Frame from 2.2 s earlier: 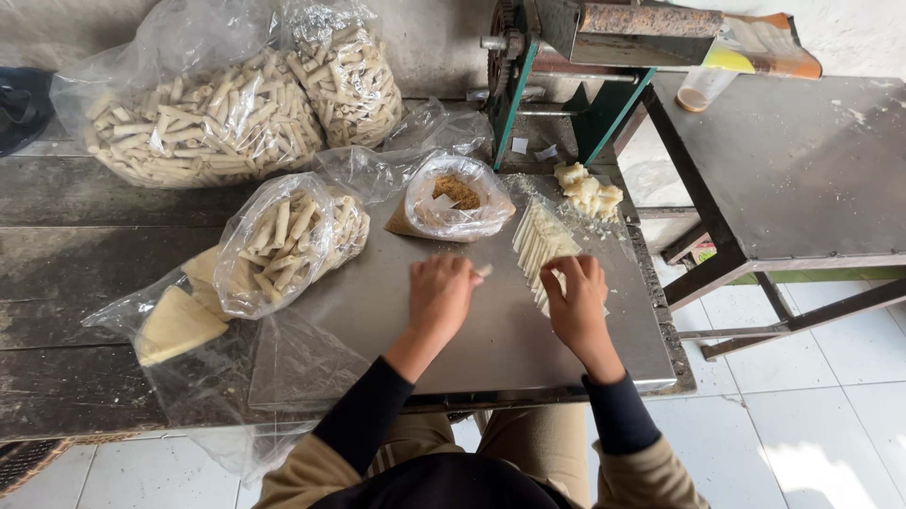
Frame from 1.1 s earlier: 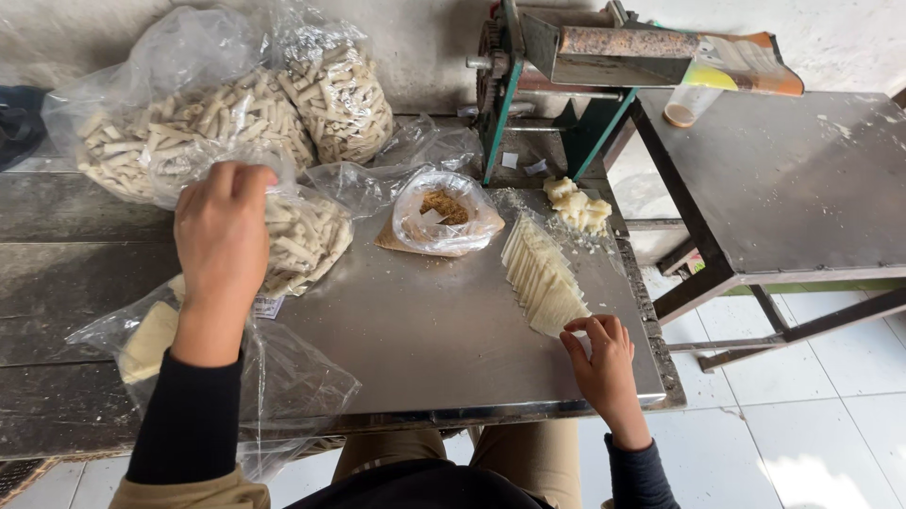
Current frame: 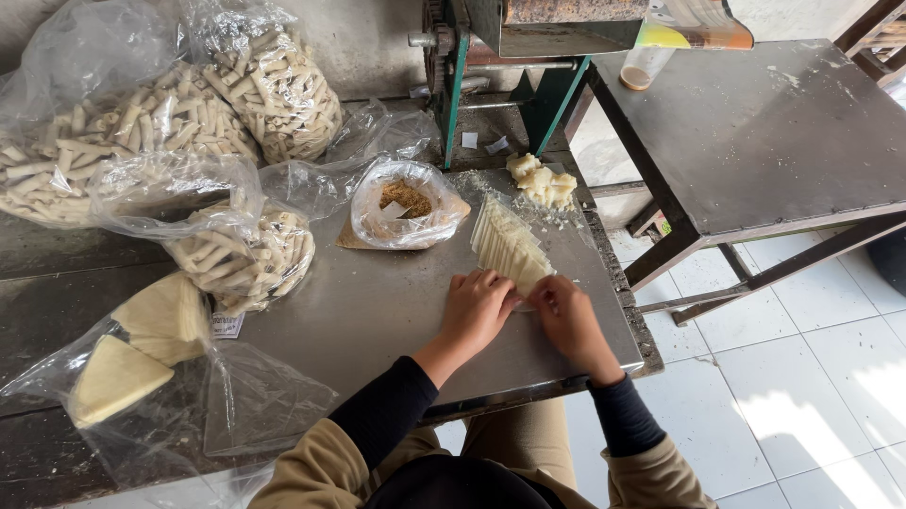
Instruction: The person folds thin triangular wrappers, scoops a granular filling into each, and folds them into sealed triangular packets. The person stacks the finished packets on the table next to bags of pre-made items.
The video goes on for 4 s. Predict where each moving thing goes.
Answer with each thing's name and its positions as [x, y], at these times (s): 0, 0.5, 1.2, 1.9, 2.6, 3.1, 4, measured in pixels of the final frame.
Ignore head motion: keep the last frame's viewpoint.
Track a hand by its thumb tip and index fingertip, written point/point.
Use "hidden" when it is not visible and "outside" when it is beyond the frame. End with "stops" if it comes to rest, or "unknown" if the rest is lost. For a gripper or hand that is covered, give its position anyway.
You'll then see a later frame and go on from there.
thin triangular pastry wrapper: [529, 283] [461, 284] [469, 293] [459, 301] stops
small white square scoop: [392, 211] [392, 211] [390, 204] [403, 195] [398, 193] [408, 188] [465, 274]
left hand: [517, 298]/[509, 293] [444, 270]/[450, 282] [458, 306]/[446, 301] [447, 307]/[437, 299] [446, 309]/[438, 295] [441, 310]/[438, 290] [434, 309]/[424, 289]
right hand: [534, 293]/[537, 290] [461, 281]/[460, 275] [397, 202]/[399, 200] [413, 171]/[403, 169] [404, 184]/[401, 179] [408, 170]/[406, 169] [468, 265]/[465, 259]

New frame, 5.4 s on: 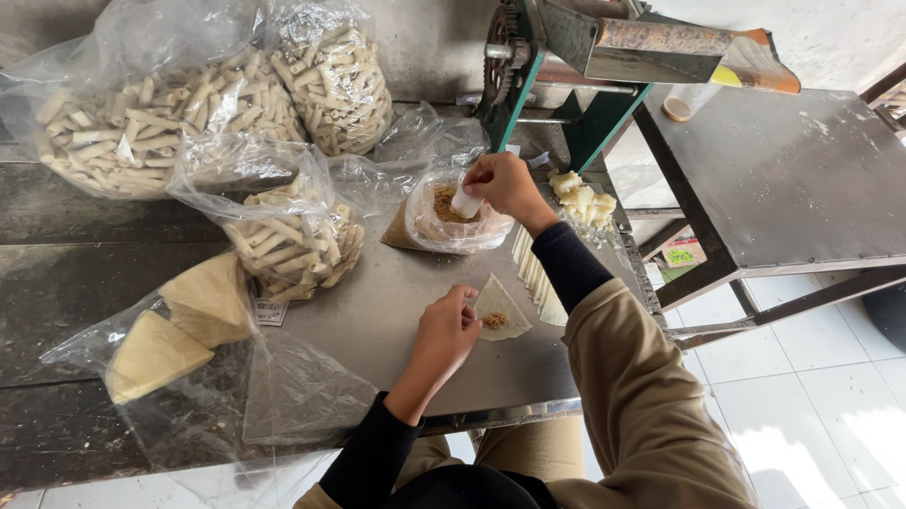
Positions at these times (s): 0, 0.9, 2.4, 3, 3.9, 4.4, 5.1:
small white square scoop: [466, 201] [501, 267] [503, 294] [457, 207] stops
left hand: [481, 322]/[473, 296] [477, 320]/[474, 293] [474, 316]/[472, 292] [485, 309]/[485, 287] [498, 343]/[496, 320] [486, 329]/[490, 323] [494, 316]/[489, 311]
right hand: [467, 189]/[468, 183] [507, 252]/[505, 247] [512, 285]/[509, 279] [497, 201]/[502, 190] [525, 324]/[534, 323] [506, 330]/[507, 312] [504, 320]/[510, 315]

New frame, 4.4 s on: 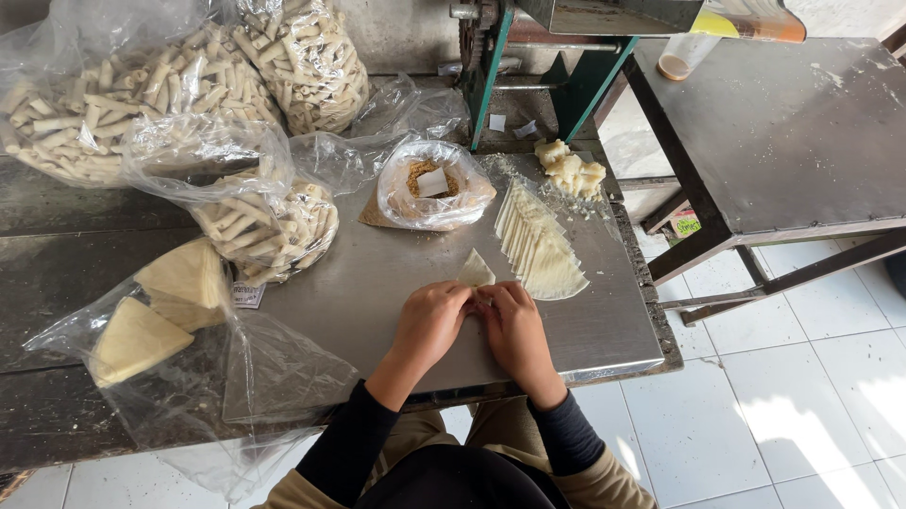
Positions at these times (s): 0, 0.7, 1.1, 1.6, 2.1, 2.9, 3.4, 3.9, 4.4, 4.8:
small open plastic bag of rolled pastries: [243, 206] [243, 206] [243, 206] [243, 206] [243, 206] [243, 206] [283, 222] [242, 207] stops
thin triangular pastry wrapper: [558, 274] [558, 274] [558, 274] [558, 274] [558, 274] [558, 274] [558, 274] [557, 272] [578, 242] [495, 252]
left hand: [463, 306]/[467, 300] [472, 292]/[467, 288] [472, 285]/[466, 279] [476, 285]/[470, 277] [475, 283]/[472, 270] [488, 276]/[473, 258] [226, 130]/[207, 158] [510, 285]/[512, 282] [523, 283]/[521, 284] [467, 247]/[473, 260]
right hand: [483, 306]/[484, 288] [482, 296]/[488, 291] [482, 293]/[490, 281] [483, 287]/[489, 276] [486, 277]/[489, 268] [496, 236]/[511, 231] [533, 292]/[536, 283] [548, 296]/[549, 287] [583, 235]/[582, 235] [502, 248]/[501, 244]

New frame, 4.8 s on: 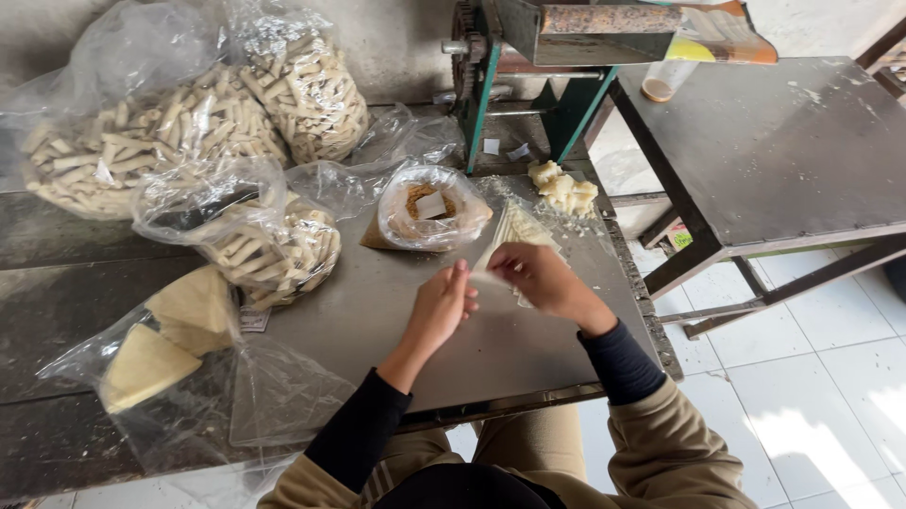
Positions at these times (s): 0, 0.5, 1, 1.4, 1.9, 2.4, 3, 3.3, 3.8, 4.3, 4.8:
thin triangular pastry wrapper: [488, 270] [459, 319] [439, 308] [436, 306] [437, 310] [445, 315] [451, 314] stops
small white square scoop: [430, 205] [426, 206] [426, 211] [425, 204] [465, 202] [463, 297] [487, 302] [438, 193] [419, 198] stops
left hand: [465, 266]/[471, 279] [470, 314]/[447, 292] [453, 336]/[444, 300] [451, 332]/[443, 298] [447, 334]/[439, 302] [441, 329]/[436, 300] [447, 321]/[443, 299] [457, 322]/[458, 297] [461, 323]/[458, 317] [456, 341]/[457, 330] [458, 315]/[453, 313]
right hand: [498, 266]/[497, 262] [433, 211]/[441, 193] [429, 211]/[434, 194] [426, 188]/[421, 182] [452, 183]/[452, 177] [471, 300]/[466, 291] [494, 307]/[483, 295] [462, 196]/[461, 181] [495, 331]/[509, 323] [473, 336]/[470, 317] [473, 325]/[476, 315]

